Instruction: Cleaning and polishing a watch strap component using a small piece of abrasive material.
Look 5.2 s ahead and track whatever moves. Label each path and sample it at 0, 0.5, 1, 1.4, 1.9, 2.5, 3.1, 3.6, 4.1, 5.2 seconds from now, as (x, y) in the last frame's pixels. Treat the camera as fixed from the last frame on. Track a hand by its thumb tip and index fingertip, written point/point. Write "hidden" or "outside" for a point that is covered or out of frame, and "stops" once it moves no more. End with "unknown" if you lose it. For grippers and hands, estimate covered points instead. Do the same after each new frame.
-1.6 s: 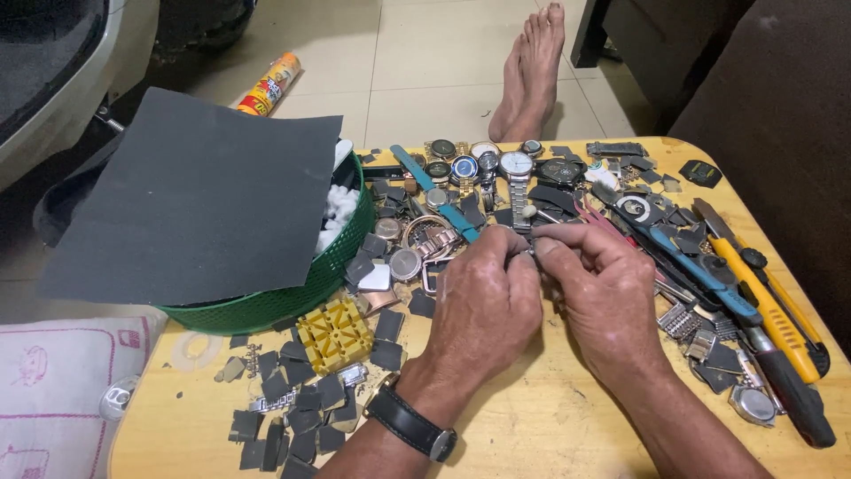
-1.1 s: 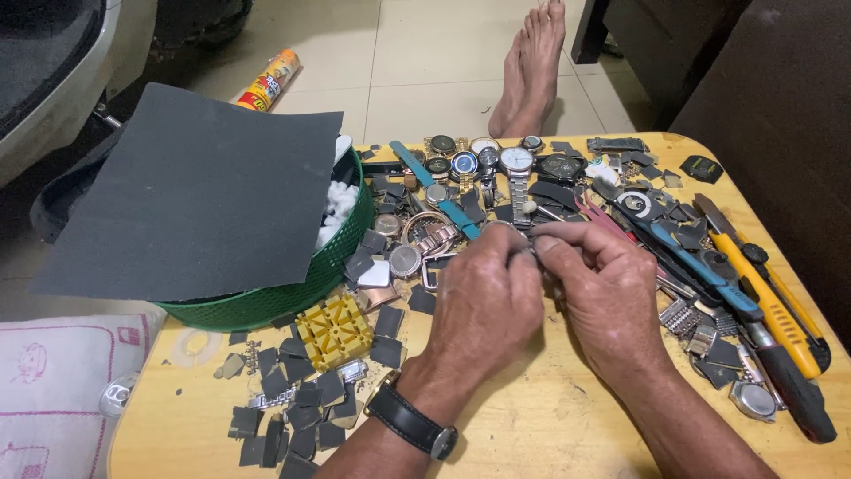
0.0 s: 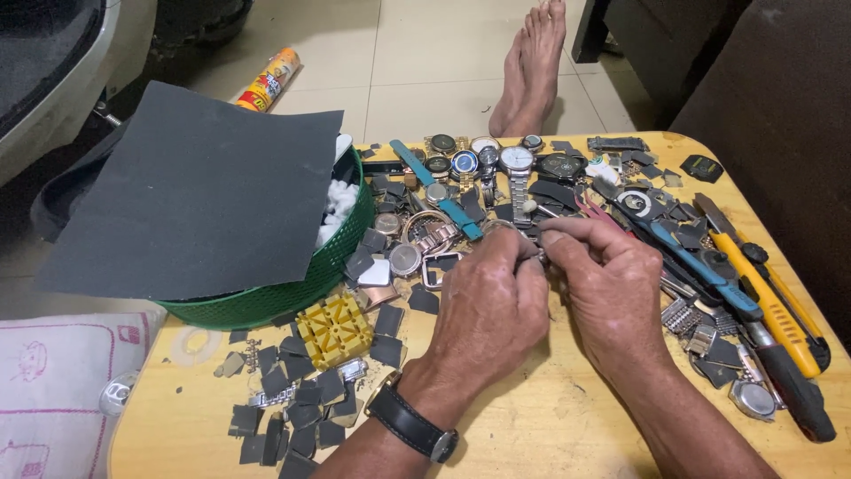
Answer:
left hand: (525, 263)/(536, 266) (522, 257)/(539, 259) (522, 255)/(538, 256) (528, 257)/(545, 256) (521, 250)/(537, 250) (522, 252)/(541, 249) (529, 255)/(546, 248) (524, 253)/(540, 245) (531, 252)/(543, 243) (527, 256)/(544, 251)
right hand: (547, 240)/(542, 223) (554, 236)/(549, 222) (553, 235)/(550, 222) (558, 230)/(555, 218) (543, 242)/(540, 229) (549, 226)/(542, 222) (557, 225)/(548, 218) (547, 232)/(549, 222) (549, 230)/(548, 212) (547, 225)/(552, 218)

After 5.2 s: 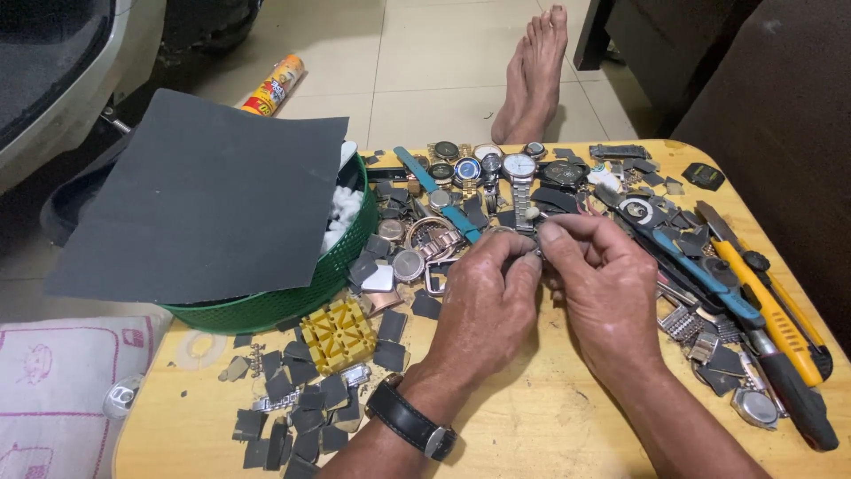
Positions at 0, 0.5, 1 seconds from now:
left hand: (527, 261)/(544, 255) (529, 265)/(545, 267) (535, 260)/(539, 274)
right hand: (546, 229)/(552, 222) (557, 230)/(548, 230) (555, 245)/(549, 232)

